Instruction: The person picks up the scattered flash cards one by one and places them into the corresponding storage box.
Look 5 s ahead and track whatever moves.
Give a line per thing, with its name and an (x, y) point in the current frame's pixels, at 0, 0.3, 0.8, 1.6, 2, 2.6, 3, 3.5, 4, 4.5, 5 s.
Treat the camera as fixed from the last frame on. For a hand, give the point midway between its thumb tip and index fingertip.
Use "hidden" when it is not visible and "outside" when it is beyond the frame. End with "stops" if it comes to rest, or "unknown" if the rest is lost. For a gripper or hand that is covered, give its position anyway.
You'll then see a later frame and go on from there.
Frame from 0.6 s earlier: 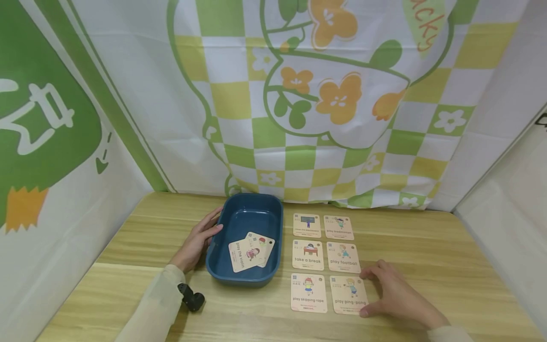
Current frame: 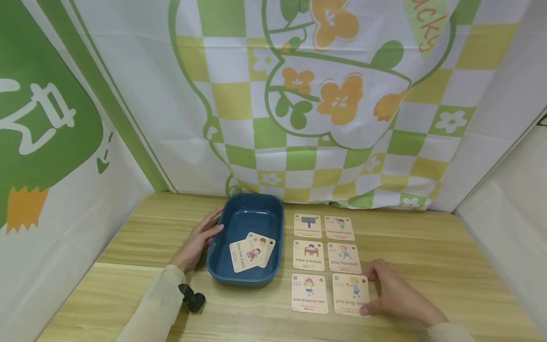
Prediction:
play ping-pong flash card: (350, 294) (351, 294) (352, 286) (351, 272) (353, 256) (348, 236) (343, 233) (321, 231) (291, 229) (267, 228) (262, 235)
right hand: (353, 290) (353, 287) (356, 276) (356, 266) (358, 252) (357, 235) (351, 232) (327, 229) (299, 225) (276, 223) (268, 229)

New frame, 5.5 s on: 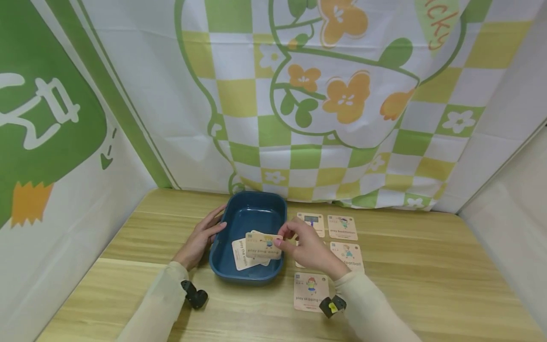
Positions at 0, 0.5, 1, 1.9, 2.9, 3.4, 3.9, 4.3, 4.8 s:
play ping-pong flash card: (264, 246) (264, 249) (265, 250) (261, 258) stops
right hand: (269, 239) (268, 244) (268, 247) (271, 245) (303, 246) (311, 254) (310, 279) (310, 288) (313, 290)

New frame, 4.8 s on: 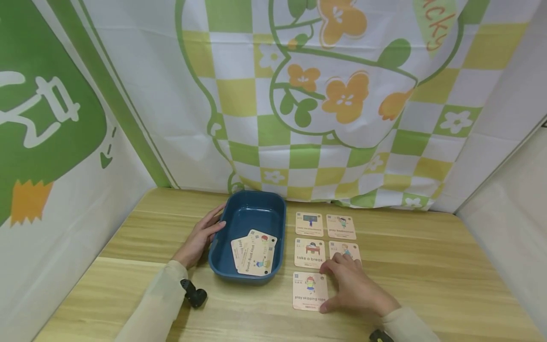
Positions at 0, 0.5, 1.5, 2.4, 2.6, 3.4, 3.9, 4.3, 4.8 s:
play skipping rope flash card: (310, 291) (310, 290) (313, 278) (317, 260) (317, 253) (310, 229) (287, 230) (270, 231) (263, 243)
right hand: (312, 289) (313, 288) (315, 272) (318, 255) (319, 249) (314, 230) (291, 228) (275, 228) (266, 238)

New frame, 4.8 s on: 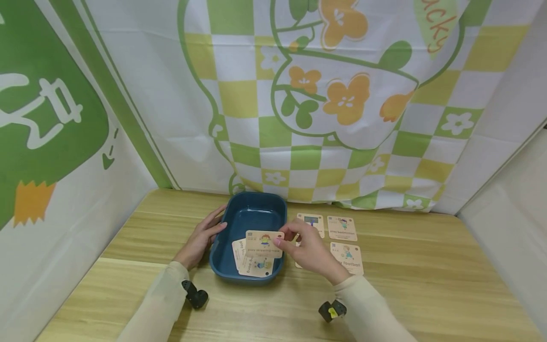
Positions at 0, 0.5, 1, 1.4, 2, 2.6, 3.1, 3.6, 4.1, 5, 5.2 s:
play skipping rope flash card: (264, 244) (263, 250) (261, 255) stops
right hand: (267, 239) (266, 246) (267, 248) (268, 248) (280, 246) (311, 244) (335, 245) (342, 246) (341, 256) stops

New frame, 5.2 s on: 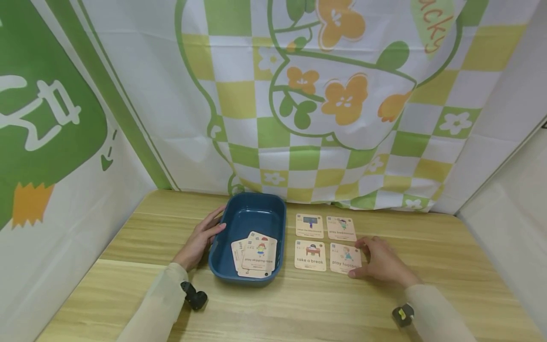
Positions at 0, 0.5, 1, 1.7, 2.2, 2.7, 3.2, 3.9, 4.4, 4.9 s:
play football flash card: (346, 258) (347, 259) (350, 259) (352, 255) (353, 249) (351, 242) (348, 236) (323, 234) (299, 231) (275, 237)
right hand: (342, 259) (345, 258) (350, 254) (349, 251) (351, 243) (349, 238) (346, 233) (322, 230) (299, 229) (275, 233)

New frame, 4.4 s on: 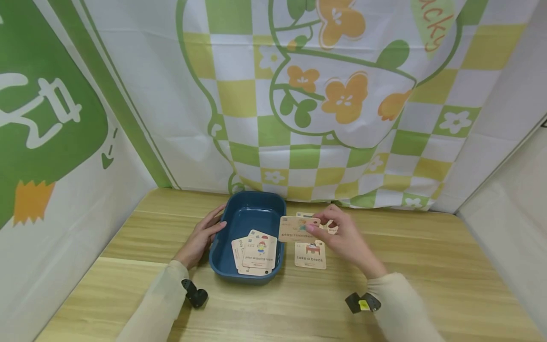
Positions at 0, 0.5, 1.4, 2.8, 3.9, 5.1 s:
play football flash card: (299, 229) (275, 235) (262, 250) stops
right hand: (299, 227) (275, 232) (263, 245) (267, 247) (303, 244) (308, 254)

